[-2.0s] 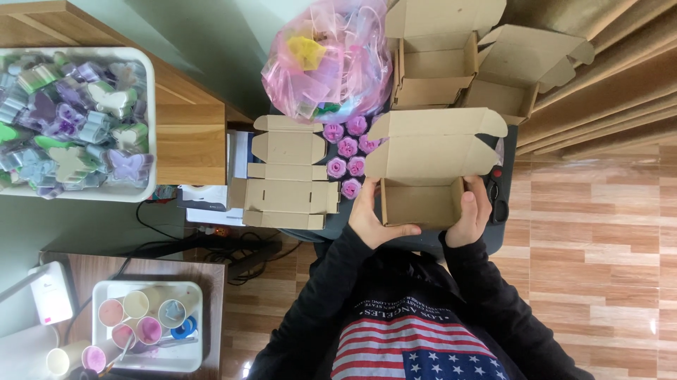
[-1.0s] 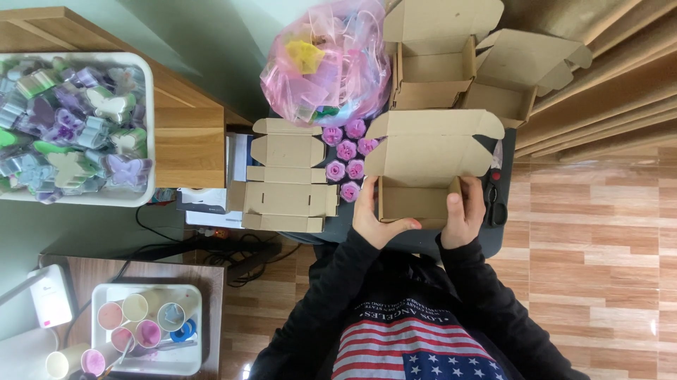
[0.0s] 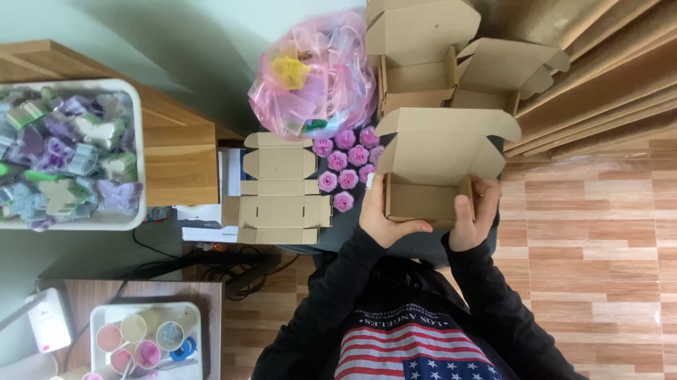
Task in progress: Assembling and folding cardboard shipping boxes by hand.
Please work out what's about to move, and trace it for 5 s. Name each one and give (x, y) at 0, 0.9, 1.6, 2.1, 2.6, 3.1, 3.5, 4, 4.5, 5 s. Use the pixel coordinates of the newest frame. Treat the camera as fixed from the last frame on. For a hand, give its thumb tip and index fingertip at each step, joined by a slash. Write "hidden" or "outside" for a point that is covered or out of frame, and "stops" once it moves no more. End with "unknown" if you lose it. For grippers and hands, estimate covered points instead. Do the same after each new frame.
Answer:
brown cardboard box: (434, 171) (440, 175) (507, 100) (494, 93) (510, 76) stops
brown cardboard box: (280, 189) (280, 189) (280, 189) (280, 189) (280, 189) (280, 189) (280, 189) (271, 189) (284, 189) (262, 201)
left hand: (431, 229)/(392, 165) (431, 229)/(400, 159) (473, 156)/(453, 118) (474, 156)/(438, 118) (470, 159)/(440, 123) (373, 169)/(362, 144) (279, 220)/(254, 203) (265, 222)/(235, 201) (256, 213)/(254, 214) (234, 228)/(219, 190)
right hand: (459, 197)/(475, 172) (453, 189)/(453, 180) (529, 130)/(533, 132) (514, 120)/(519, 125) (524, 122)/(539, 113) (385, 157)/(384, 147) (332, 214)/(338, 202) (317, 219)/(323, 204) (336, 215)/(344, 209) (347, 210)/(352, 194)

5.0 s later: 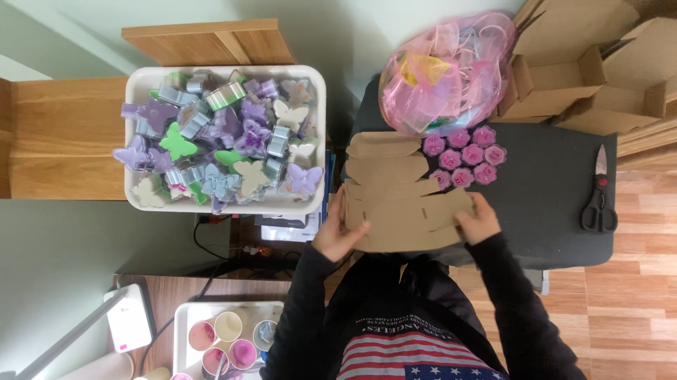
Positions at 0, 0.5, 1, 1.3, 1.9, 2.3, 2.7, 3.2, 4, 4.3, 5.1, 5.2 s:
brown cardboard box: (394, 198) (432, 198) (502, 179) (564, 169) (623, 175) (632, 176) (627, 180) (625, 179) (625, 184) (630, 184) (626, 189) (623, 189)
left hand: (367, 225)/(340, 187) (414, 254)/(381, 165) (474, 231)/(445, 178) (515, 232)/(491, 178) (563, 237)/(538, 180) (565, 234)/(543, 180) (555, 219)/(539, 182) (543, 210)/(529, 181) (547, 213)/(551, 184) (581, 255)/(563, 188) (545, 219)/(547, 192) (545, 219)/(545, 192)
right hand: (459, 213)/(462, 197) (503, 221)/(499, 194) (567, 219)/(556, 190) (625, 219)/(611, 188) outside/(672, 177) outside/(662, 176) outside/(660, 172) (652, 242)/(665, 173) (632, 213)/(667, 172) (643, 211)/(671, 173) (628, 218)/(668, 173) (628, 216)/(670, 173)

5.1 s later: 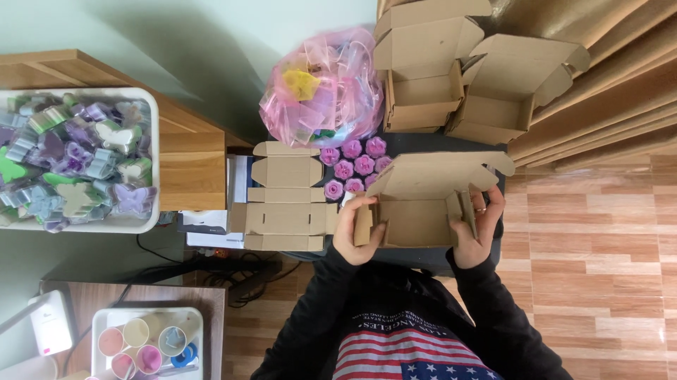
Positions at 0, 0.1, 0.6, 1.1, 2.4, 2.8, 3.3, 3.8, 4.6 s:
left hand: (381, 226)/(373, 200) (383, 225)/(374, 200) (402, 247)/(358, 191) (403, 242)/(382, 197) (381, 212)/(372, 196) (387, 207)/(384, 204) (381, 206)/(374, 197) (377, 210)/(363, 181) (391, 217)/(373, 185)
right hand: (456, 224)/(484, 180) (458, 222)/(486, 180) (456, 219)/(493, 181) (460, 216)/(494, 181) (453, 221)/(486, 191) (446, 219)/(479, 195) (445, 218)/(474, 191) (433, 205)/(462, 170) (433, 204)/(444, 193)

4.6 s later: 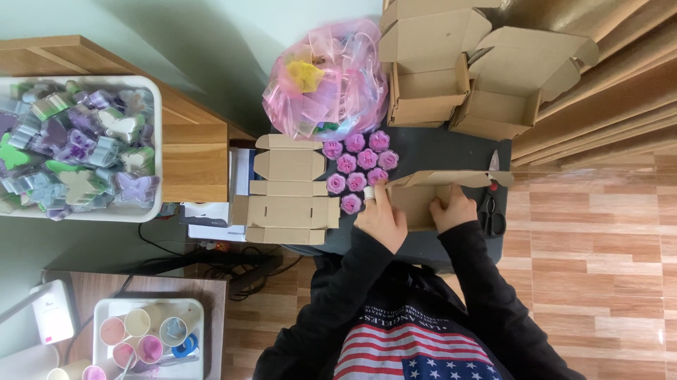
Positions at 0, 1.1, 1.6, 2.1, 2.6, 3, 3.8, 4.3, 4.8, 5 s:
brown cardboard box: (425, 196) (421, 182) (421, 182) (453, 159) (518, 107) (502, 100) (524, 80) stops
left hand: (393, 212)/(375, 180) (413, 231)/(388, 177) (416, 230)/(388, 175) (452, 205)/(422, 151) (490, 152)/(467, 109) (486, 153)/(462, 108) (447, 153)/(437, 122) (290, 205)/(276, 189) (268, 222)/(244, 200) (265, 218)/(243, 196)
right hand: (435, 200)/(446, 189) (445, 209)/(457, 173) (453, 202)/(461, 174) (485, 186)/(503, 166) (547, 131)/(551, 137) (532, 122)/(537, 127) (485, 134)/(490, 123) (343, 211)/(344, 203) (328, 225)/(336, 215) (324, 227)/(332, 215)

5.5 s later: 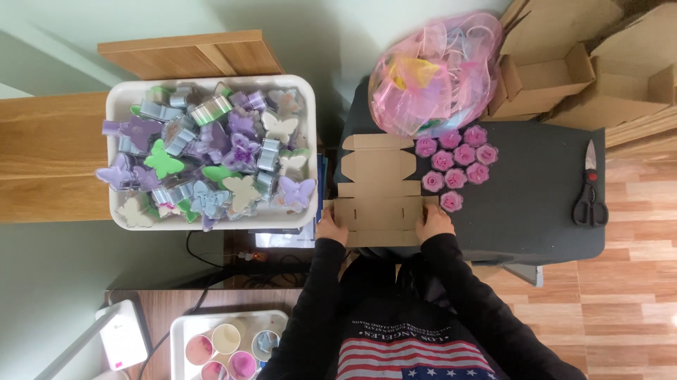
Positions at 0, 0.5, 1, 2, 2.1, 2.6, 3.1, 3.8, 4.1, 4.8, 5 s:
brown cardboard box: (379, 190) (385, 198) (438, 212) (612, 183) (618, 186) (635, 187) (621, 193) (629, 194) (634, 193) (619, 188) (610, 188)
left hand: (344, 218)/(331, 209) (345, 222)/(327, 192) (397, 291)/(386, 190) (561, 217)/(553, 182) (567, 221)/(552, 176) (571, 226)/(559, 181) (563, 223)/(549, 185) (586, 241)/(561, 189) (582, 239)/(557, 188) (552, 215)/(544, 183) (551, 216)/(527, 179)
right hand: (420, 218)/(428, 209) (440, 210)/(449, 190) (508, 229)/(501, 191) outside/(671, 177) outside outside outside/(668, 179) outside outside (656, 224)/(669, 174) (648, 220)/(650, 177)

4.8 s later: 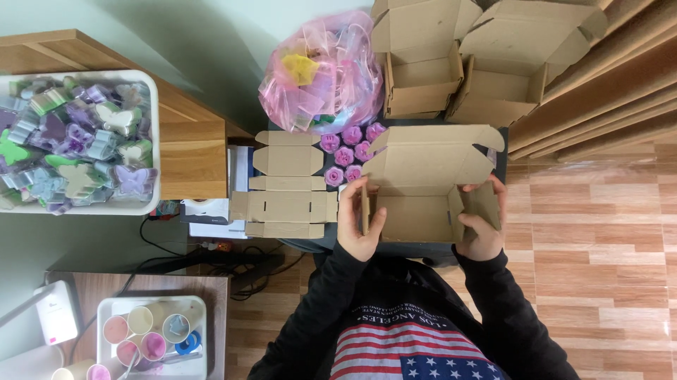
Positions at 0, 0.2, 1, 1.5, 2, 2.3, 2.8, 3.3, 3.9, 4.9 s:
brown cardboard box: (423, 187) (421, 186) (421, 184) (418, 183) (412, 180) (417, 181) (414, 174) (423, 172) (435, 173) (422, 186)
left hand: (382, 211)/(367, 180) (383, 212)/(355, 176) (403, 248)/(359, 170) (399, 248)/(357, 169) (396, 237)/(349, 169) (396, 234)/(349, 170) (393, 224)/(338, 169) (373, 204)/(353, 167) (411, 221)/(378, 179) (389, 232)/(381, 187)
right hand: (467, 223)/(481, 174) (466, 219)/(473, 176) (475, 212)/(480, 173) (451, 211)/(470, 170) (463, 210)/(477, 166) (449, 221)/(465, 167) (446, 206)/(477, 160) (453, 199)/(489, 164) (470, 198)/(508, 171) (460, 204)/(490, 174)

